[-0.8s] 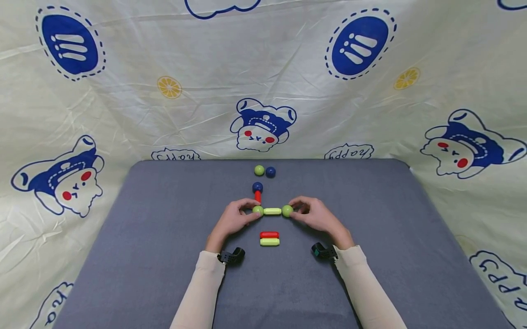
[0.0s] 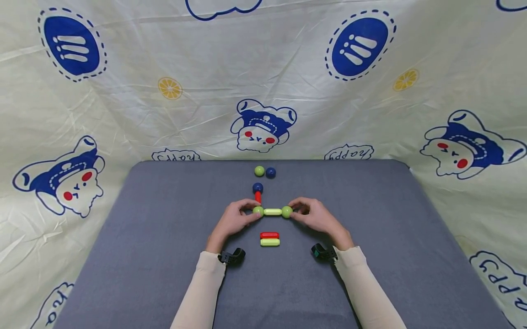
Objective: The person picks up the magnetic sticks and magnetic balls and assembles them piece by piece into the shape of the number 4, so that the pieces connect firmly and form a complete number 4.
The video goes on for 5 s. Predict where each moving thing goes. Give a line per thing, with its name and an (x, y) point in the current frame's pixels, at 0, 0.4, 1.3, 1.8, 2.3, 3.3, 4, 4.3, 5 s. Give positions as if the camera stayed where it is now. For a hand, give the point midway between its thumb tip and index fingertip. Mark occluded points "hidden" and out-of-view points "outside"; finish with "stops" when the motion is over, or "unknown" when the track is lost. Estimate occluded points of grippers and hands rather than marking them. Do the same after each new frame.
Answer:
red magnetic stick: (269, 235) (269, 235) (269, 235) (269, 235) (269, 235) (269, 236) (268, 235) (270, 230) (274, 205)
right hand: (298, 210) (298, 210) (294, 205) (287, 210) (280, 217) (275, 233) (277, 234) (278, 229) (282, 204)

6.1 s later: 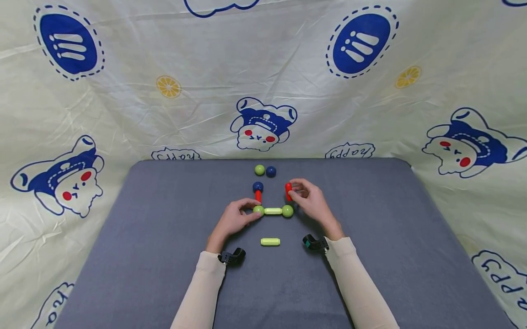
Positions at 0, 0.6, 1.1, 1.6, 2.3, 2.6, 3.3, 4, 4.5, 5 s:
right hand: (298, 187) (297, 189) (296, 191) (296, 192) (298, 192) (298, 192) (298, 183) (289, 172) (282, 169) (281, 170)

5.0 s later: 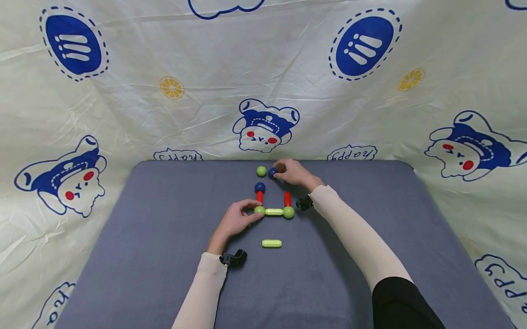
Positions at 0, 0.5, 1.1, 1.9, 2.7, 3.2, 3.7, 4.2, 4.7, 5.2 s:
blue magnetic ball: (273, 173) (279, 174) (291, 177) (290, 185) (288, 187) stops
right hand: (283, 172) (289, 173) (300, 176) (300, 183) (299, 185) (299, 186) (300, 188) (302, 201) (298, 212) (286, 227)

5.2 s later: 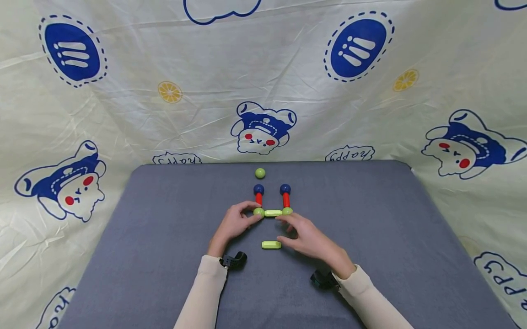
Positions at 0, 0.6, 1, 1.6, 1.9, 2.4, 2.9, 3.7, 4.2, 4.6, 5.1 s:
light green magnetic stick: (271, 245) (271, 245) (271, 245) (271, 245) (272, 244) (271, 245) (271, 245) (278, 241) (288, 233) (294, 232) (299, 222)
right hand: (285, 228) (280, 237) (279, 240) (279, 242) (279, 242) (280, 243) (281, 244) (287, 242) (297, 231) (304, 231) (309, 222)

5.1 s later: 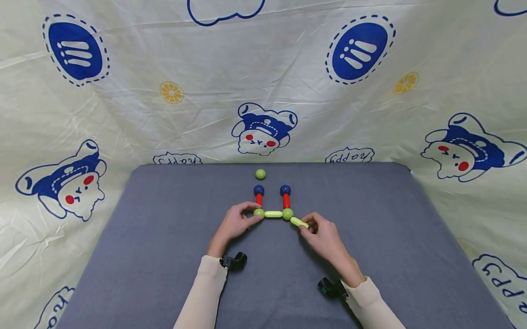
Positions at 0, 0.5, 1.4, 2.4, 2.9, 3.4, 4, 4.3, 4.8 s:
light green magnetic stick: (299, 223) (299, 222) (293, 227) stops
right hand: (309, 223) (308, 222) (301, 228) (298, 229) (297, 227) (292, 216) (279, 188) (277, 175) (276, 167)

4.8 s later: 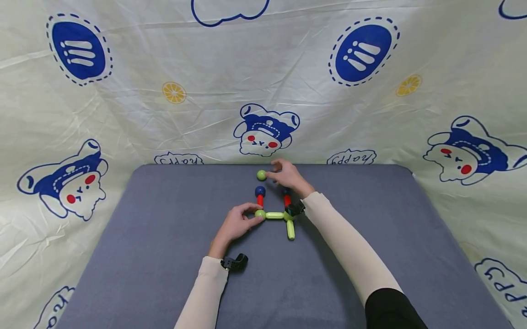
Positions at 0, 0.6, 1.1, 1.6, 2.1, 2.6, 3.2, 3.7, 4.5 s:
light green magnetic ball: (262, 175) (262, 175) (261, 175) (262, 175) (266, 176) (273, 180) (281, 200) (288, 220) (292, 246)
right hand: (278, 168) (275, 170) (272, 172) (272, 173) (276, 174) (282, 179) (291, 199) (297, 219) (300, 243)

